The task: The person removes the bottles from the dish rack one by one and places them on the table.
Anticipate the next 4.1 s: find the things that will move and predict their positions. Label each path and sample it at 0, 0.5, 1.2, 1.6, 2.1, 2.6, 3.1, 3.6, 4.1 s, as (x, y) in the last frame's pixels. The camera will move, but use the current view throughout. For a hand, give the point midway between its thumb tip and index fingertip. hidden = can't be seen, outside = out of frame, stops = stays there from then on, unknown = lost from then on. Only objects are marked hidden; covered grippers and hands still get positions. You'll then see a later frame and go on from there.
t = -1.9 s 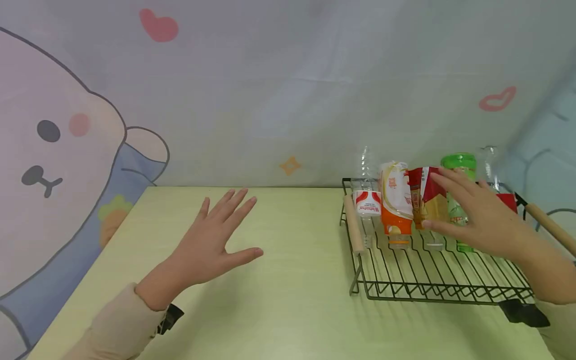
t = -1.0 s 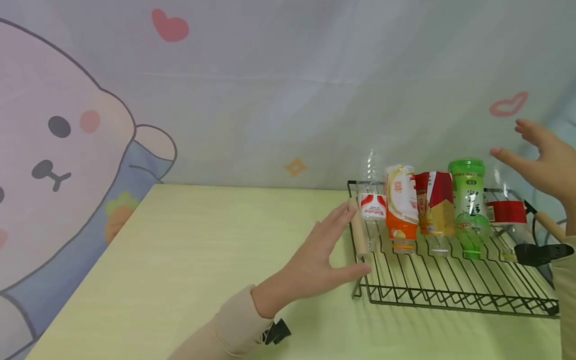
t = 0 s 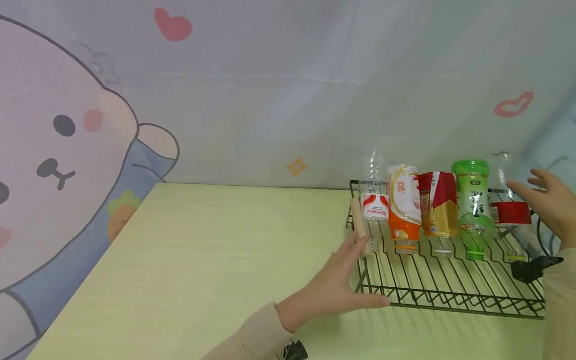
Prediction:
clear bottle with red label and yellow neck ring: (510, 208) (510, 208) (509, 207) (510, 208) (520, 194) (519, 176) (502, 156) (481, 147) (445, 164)
right hand: (508, 178) (505, 191) (505, 201) (508, 201) (517, 189) (518, 173) (499, 150) (467, 139) (425, 157)

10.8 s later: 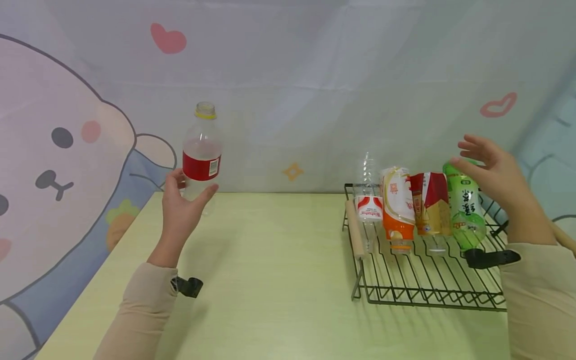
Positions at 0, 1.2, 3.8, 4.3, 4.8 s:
clear bottle with red label and yellow neck ring: (202, 170) (160, 186) (154, 206) stops
green tea bottle: (465, 207) (465, 207) (465, 206) (466, 206) (472, 198)
left hand: (205, 177) (169, 189) (162, 207) stops

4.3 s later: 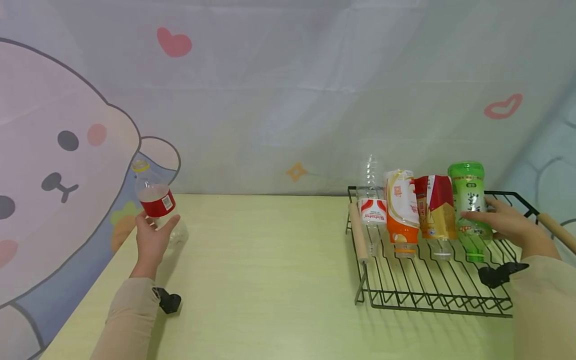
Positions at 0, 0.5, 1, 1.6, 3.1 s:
green tea bottle: (472, 209) (478, 201) (483, 189) (480, 169) hidden
left hand: (168, 209) (165, 207) (152, 203) (141, 185) unknown
right hand: (459, 205) (464, 198) (470, 186) (470, 164) unknown

